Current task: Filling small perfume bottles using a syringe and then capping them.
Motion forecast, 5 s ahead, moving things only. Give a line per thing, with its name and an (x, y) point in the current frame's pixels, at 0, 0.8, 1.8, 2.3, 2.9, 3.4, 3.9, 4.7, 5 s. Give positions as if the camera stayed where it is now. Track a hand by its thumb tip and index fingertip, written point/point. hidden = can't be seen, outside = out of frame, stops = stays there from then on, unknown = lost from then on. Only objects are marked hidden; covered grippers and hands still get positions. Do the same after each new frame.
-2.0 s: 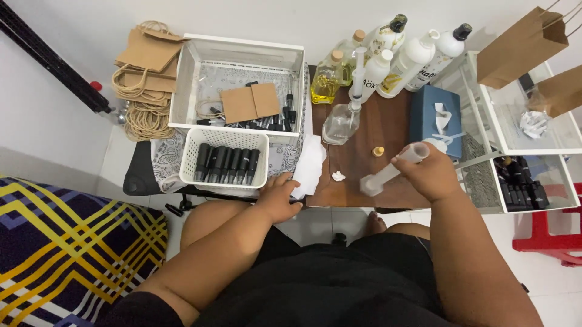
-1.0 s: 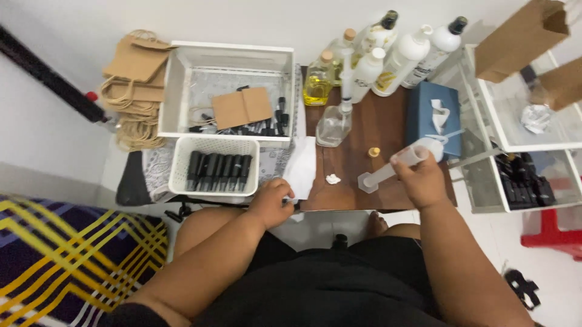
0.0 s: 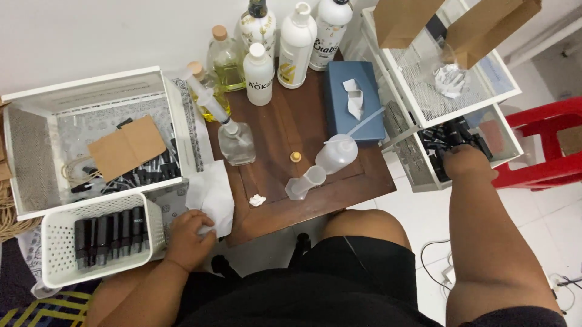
translucent plastic measuring cylinder: (306, 182) (306, 182) (306, 182) (307, 186) (277, 204) (253, 212) (222, 243) (239, 233) (236, 230)
small black perfume bottle: hidden (483, 127) (206, 245) (208, 247) (208, 243) (197, 286) outside outside outside
left hand: (213, 234)/(213, 227) (211, 226)/(209, 218) (211, 253)/(208, 239) (213, 255)/(204, 243) (214, 251)/(202, 241) (193, 293)/(207, 266) outside outside outside
right hand: (444, 153)/(451, 153) (500, 121)/(507, 116) (281, 205)/(300, 185) (316, 182)/(332, 166) (303, 229)/(287, 182) (233, 294)/(215, 248) outside outside outside

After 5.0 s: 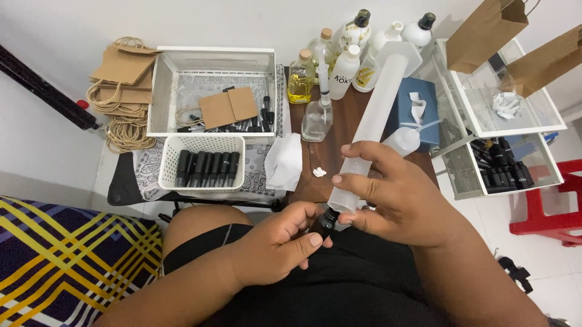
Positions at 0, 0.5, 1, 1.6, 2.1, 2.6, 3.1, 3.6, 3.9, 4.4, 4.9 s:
translucent plastic measuring cylinder: (369, 131) (366, 127) (364, 124) (355, 111) (356, 89) (365, 129) (355, 141) stops
small black perfume bottle: (325, 223) (322, 221) (321, 220) (315, 213) (303, 200) (314, 201) (310, 191) (301, 194) (296, 195) (290, 197) (284, 218)
left hand: (320, 239)/(330, 220) (318, 237)/(328, 219) (317, 236)/(326, 215) (312, 227)/(321, 210) (305, 210)/(314, 191) (317, 209)/(315, 192) (320, 202)/(309, 185) (360, 246)/(381, 250) (376, 262)/(376, 272) (297, 208)/(300, 194) (288, 207)/(294, 210)
right hand: (343, 222)/(336, 181) (340, 220)/(334, 179) (338, 219)/(332, 180) (331, 211)/(321, 174) (329, 201)/(317, 182) (376, 138)/(379, 115) (349, 147)/(356, 132) (347, 160)/(349, 143) (347, 168)/(352, 161) (341, 186)/(341, 186) (318, 186)/(321, 184)

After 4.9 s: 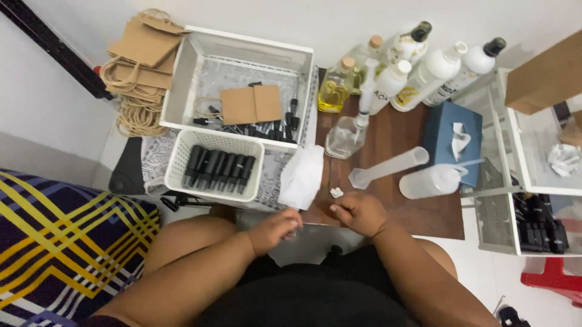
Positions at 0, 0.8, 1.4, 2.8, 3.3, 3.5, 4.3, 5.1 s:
small black perfume bottle: (290, 231) (290, 215) (291, 214) (299, 213) (297, 215) (298, 214) (310, 205) (305, 228)
black spray pump top: hidden hidden hidden (319, 213) (305, 216) (304, 212) (317, 200) (321, 223)
left hand: (296, 221)/(302, 224) (299, 220)/(298, 215) (301, 217)/(299, 215) (303, 217)/(307, 211) (300, 220)/(306, 214) (305, 218)/(308, 208) (307, 196)/(308, 217) (310, 243)/(307, 226)
right hand: (333, 206)/(336, 204) (289, 136)/(289, 139) (284, 128)/(280, 128) (315, 218)/(315, 204) (300, 221)/(301, 211) (303, 207)/(314, 207) (307, 204)/(314, 198) (310, 234)/(309, 220)

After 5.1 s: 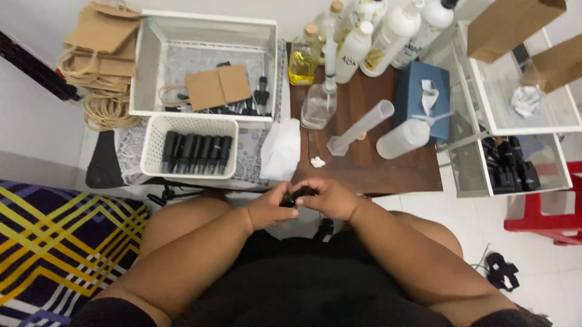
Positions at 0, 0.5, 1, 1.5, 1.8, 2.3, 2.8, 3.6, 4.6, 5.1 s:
small black perfume bottle: (291, 198) (301, 200) (359, 199) (351, 193) (354, 189) (359, 182) (358, 179) (357, 182) (355, 175) (354, 174)
black spray pump top: (306, 191) (308, 189) (362, 183) (348, 183) (350, 181) (354, 178) (352, 177) (352, 179) (350, 172) (349, 169)
small clear cap: hidden hidden hidden hidden hidden hidden hidden hidden (243, 118) (293, 195)
left hand: (299, 212)/(294, 198) (309, 213)/(307, 197) (294, 189)/(298, 185) (280, 183)/(284, 180) (288, 183)/(288, 178) (216, 123)/(204, 114) (188, 95)/(176, 89) (172, 90)/(164, 82) (238, 116)/(247, 118) (286, 190)/(292, 185)
right hand: (295, 201)/(294, 189) (307, 202)/(298, 188) (369, 180)/(350, 184) (347, 175)/(342, 187) (343, 178)/(342, 183) (357, 184)/(361, 174) (357, 183)/(358, 171) (358, 186)/(360, 174) (352, 176)/(355, 168) (345, 170)/(345, 170)

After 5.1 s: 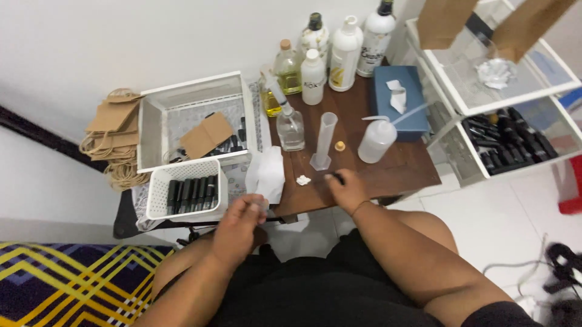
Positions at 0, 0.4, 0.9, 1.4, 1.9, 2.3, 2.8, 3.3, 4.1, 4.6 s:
small black perfume bottle: (339, 179) (328, 191) (312, 208) (293, 228) (244, 179) (177, 187) stops
small clear cap: (262, 207) (294, 222) hidden hidden hidden hidden hidden hidden hidden hidden
left hand: (254, 203)/(261, 198) (294, 224)/(301, 216) (295, 235)/(302, 231) (302, 234)/(299, 235) (228, 186)/(229, 188) (169, 197)/(170, 195) (184, 200)/(178, 195) (202, 192)/(186, 185) (192, 195)/(183, 187) (190, 194)/(190, 200)
right hand: (328, 176)/(331, 177) (297, 213)/(297, 222) (287, 227)/(294, 234) (294, 229)/(299, 227) (338, 187)/(348, 169) (332, 191)/(353, 166) stops

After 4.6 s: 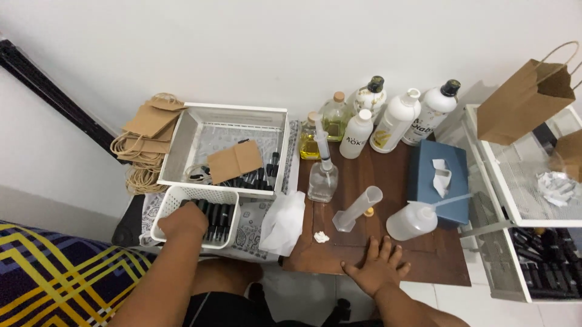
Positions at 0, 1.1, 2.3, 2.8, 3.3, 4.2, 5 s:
clear square glass bottle: (323, 181) (323, 181) (326, 179) (323, 177) (314, 185) outside outside
clear plastic syringe: (322, 142) (322, 142) (316, 140) (314, 140) (282, 131) (336, 315) outside
left hand: (197, 221)/(195, 225) (209, 216)/(189, 189) (337, 202)/(304, 172) (333, 186)/(301, 175) (323, 199)/(289, 173) outside/(259, 326) outside
right hand: (341, 263)/(374, 237) (343, 260)/(374, 236) (351, 270)/(377, 236) (351, 271)/(377, 237) (347, 273)/(376, 237) (398, 292)/(347, 267) (366, 321)/outside

